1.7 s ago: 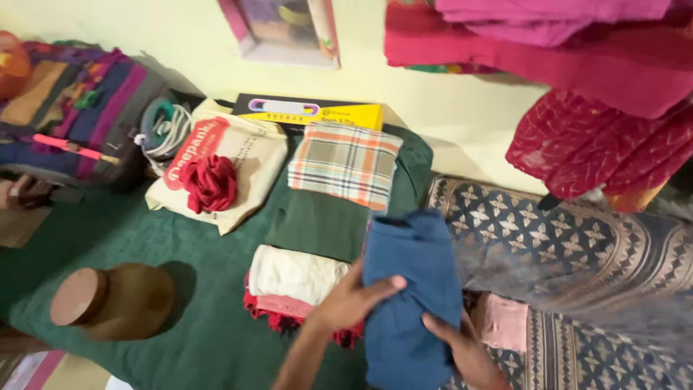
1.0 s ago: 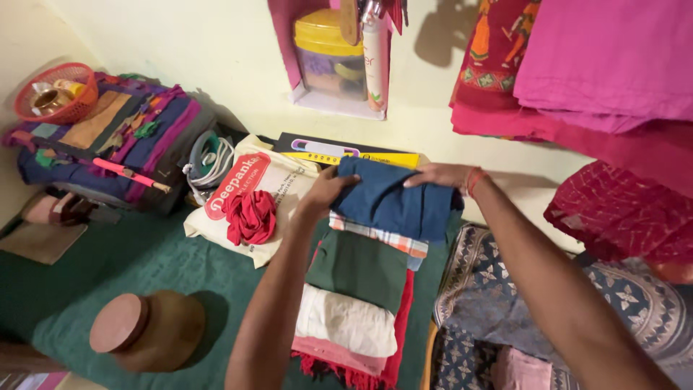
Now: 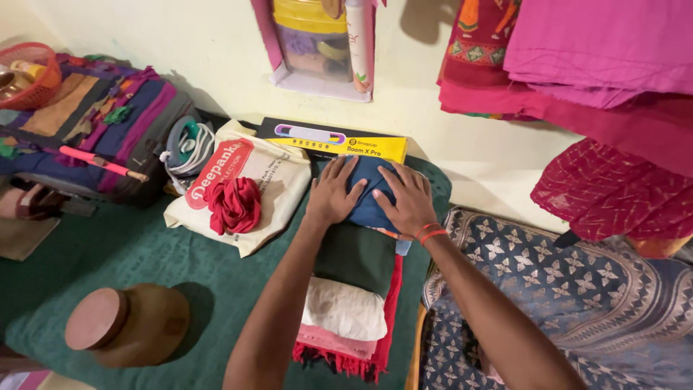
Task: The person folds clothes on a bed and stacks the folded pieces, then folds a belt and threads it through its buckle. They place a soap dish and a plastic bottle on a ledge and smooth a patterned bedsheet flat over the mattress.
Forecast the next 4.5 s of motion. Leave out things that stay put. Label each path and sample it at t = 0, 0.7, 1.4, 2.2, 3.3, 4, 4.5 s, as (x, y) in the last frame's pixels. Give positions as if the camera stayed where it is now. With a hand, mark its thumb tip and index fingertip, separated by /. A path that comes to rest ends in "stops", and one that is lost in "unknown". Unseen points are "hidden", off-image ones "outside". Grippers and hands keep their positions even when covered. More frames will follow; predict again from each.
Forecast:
folded blue garment: (370, 193) (611, 353) (611, 353) (611, 353) hidden hidden hidden
folded light pink cloth: (501, 358) (501, 358) (501, 358) (513, 378) (368, 237) (354, 267) (354, 260)
left hand: (364, 184)/(353, 156) (451, 279)/(445, 255) (504, 382)/outside (536, 360)/(514, 351) (346, 228)/(321, 211) (351, 236)/(351, 206) (352, 237)/(344, 213)
right hand: (377, 195)/(382, 169) (515, 285)/(541, 274) outside (531, 368)/(531, 371) (383, 255)/(385, 232) (363, 238)/(370, 210) (359, 244)/(360, 220)

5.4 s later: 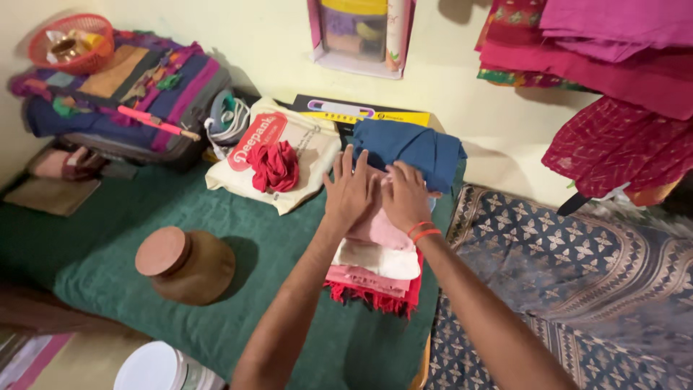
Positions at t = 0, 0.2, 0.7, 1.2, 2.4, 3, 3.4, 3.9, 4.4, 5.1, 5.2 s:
left hand: (376, 177)/(363, 150) (385, 156)/(378, 131) (386, 158)/(376, 135) stops
right hand: (386, 180)/(389, 164) (391, 147)/(398, 128) (390, 153)/(400, 131) stops

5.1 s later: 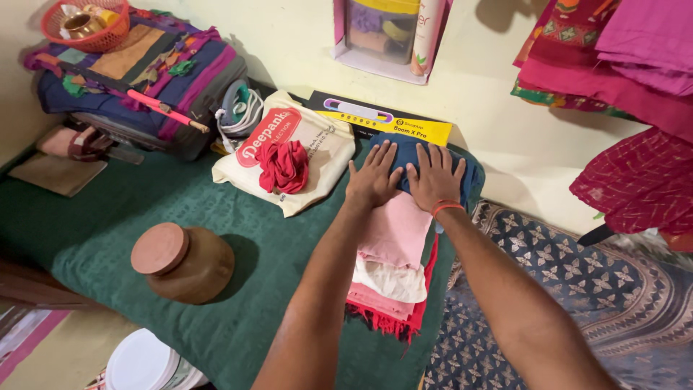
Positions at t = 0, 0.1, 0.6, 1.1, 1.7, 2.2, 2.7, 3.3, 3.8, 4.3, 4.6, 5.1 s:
left hand: (400, 171)/(392, 144) (400, 171)/(392, 143) (400, 167)/(390, 138) (322, 176)/(307, 143) (301, 186)/(310, 167) (415, 272)/(407, 219) (482, 374)/(492, 329) (376, 301)/(327, 247) (346, 300)/(311, 240) (328, 291)/(287, 231) (412, 238)/(387, 163) (678, 122)/outside
right hand: (407, 165)/(419, 141) (408, 165)/(419, 141) (409, 163)/(420, 140) (408, 165)/(420, 142) (409, 163)/(422, 143) (410, 232)/(395, 202) (496, 351)/(502, 336) outside (386, 322)/(429, 277) (414, 326)/(444, 285) (533, 274)/(556, 246) outside

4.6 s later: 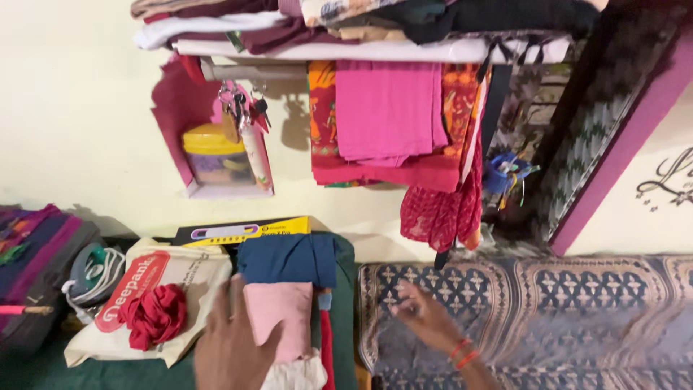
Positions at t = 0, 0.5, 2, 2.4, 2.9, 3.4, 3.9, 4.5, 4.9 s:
black belt: (495, 108) (495, 108) (499, 186) (501, 242) (484, 253) (472, 255) (469, 257) (472, 245) (469, 233)
left hand: (279, 327)/(234, 274) (389, 186)/(375, 141) (500, 249)/(492, 236) (528, 329)/(532, 324) (509, 336)/(502, 302) (483, 318)/(490, 324) (472, 322)/(479, 331) (478, 324)/(488, 326) (462, 325)/(471, 326)
right hand: (395, 311)/(403, 281) (449, 204)/(463, 177) (506, 188)/(500, 197) (522, 244)/(512, 240) (516, 333)/(513, 299) (496, 321)/(493, 298) (485, 325)/(478, 292) (488, 269)/(483, 263) (488, 237)/(482, 235)

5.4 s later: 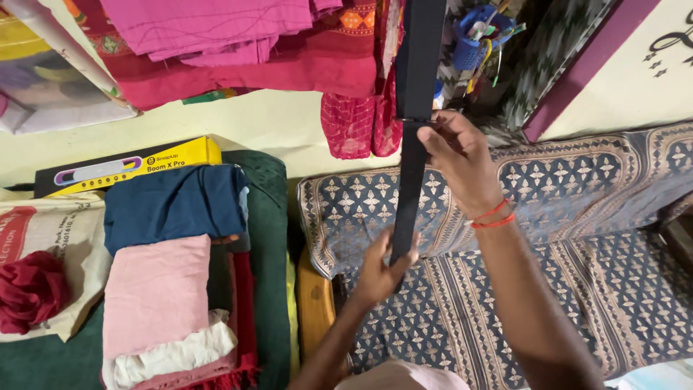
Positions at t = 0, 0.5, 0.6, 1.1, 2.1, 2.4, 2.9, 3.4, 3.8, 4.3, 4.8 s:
black belt: (415, 121) (408, 137) (411, 138) (408, 137) (416, 145) (407, 143) (403, 140) (402, 138) (405, 138) (400, 134) (418, 135)
left hand: (412, 246)/(412, 237) (409, 189)/(404, 192) (410, 188)/(397, 182) (408, 186)/(398, 168) (413, 184)/(405, 163) (405, 183)/(397, 158) (399, 180)/(392, 158) (399, 181)/(394, 155) (401, 181)/(399, 156) (397, 177)/(397, 157) (407, 186)/(408, 162)
right hand: (425, 132)/(421, 122) (429, 149)/(422, 144) (433, 148)/(425, 140) (434, 147)/(422, 141) (418, 162)/(414, 143) (412, 161)/(413, 150) (411, 163)/(408, 149) (412, 159)/(404, 141) (415, 160)/(406, 150) (412, 165)/(410, 162) (430, 163)/(424, 157)

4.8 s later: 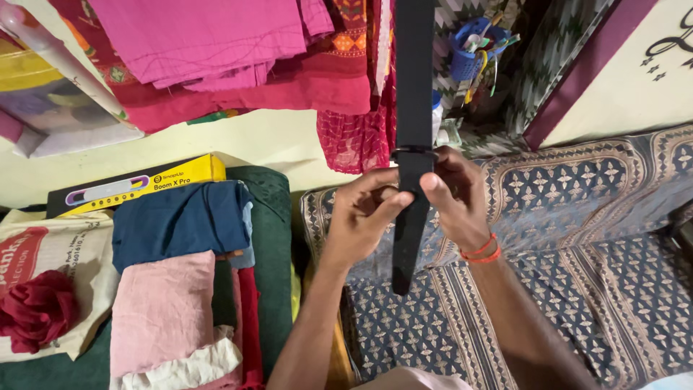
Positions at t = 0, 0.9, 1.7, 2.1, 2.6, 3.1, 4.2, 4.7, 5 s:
left hand: (405, 199)/(405, 176) (416, 191)/(399, 138) (418, 183)/(416, 151) (417, 182)/(418, 151) (417, 177)/(419, 151) (406, 176)/(414, 150) (400, 175)/(404, 141) (402, 166)/(405, 147) (403, 178)/(403, 149)
right hand: (426, 177)/(420, 171) (434, 177)/(418, 167) (441, 168)/(426, 167) (439, 167)/(426, 170) (438, 163)/(428, 168) (429, 159)/(425, 176) (419, 176)/(413, 160) (413, 179)/(418, 140) (416, 176)/(421, 153)

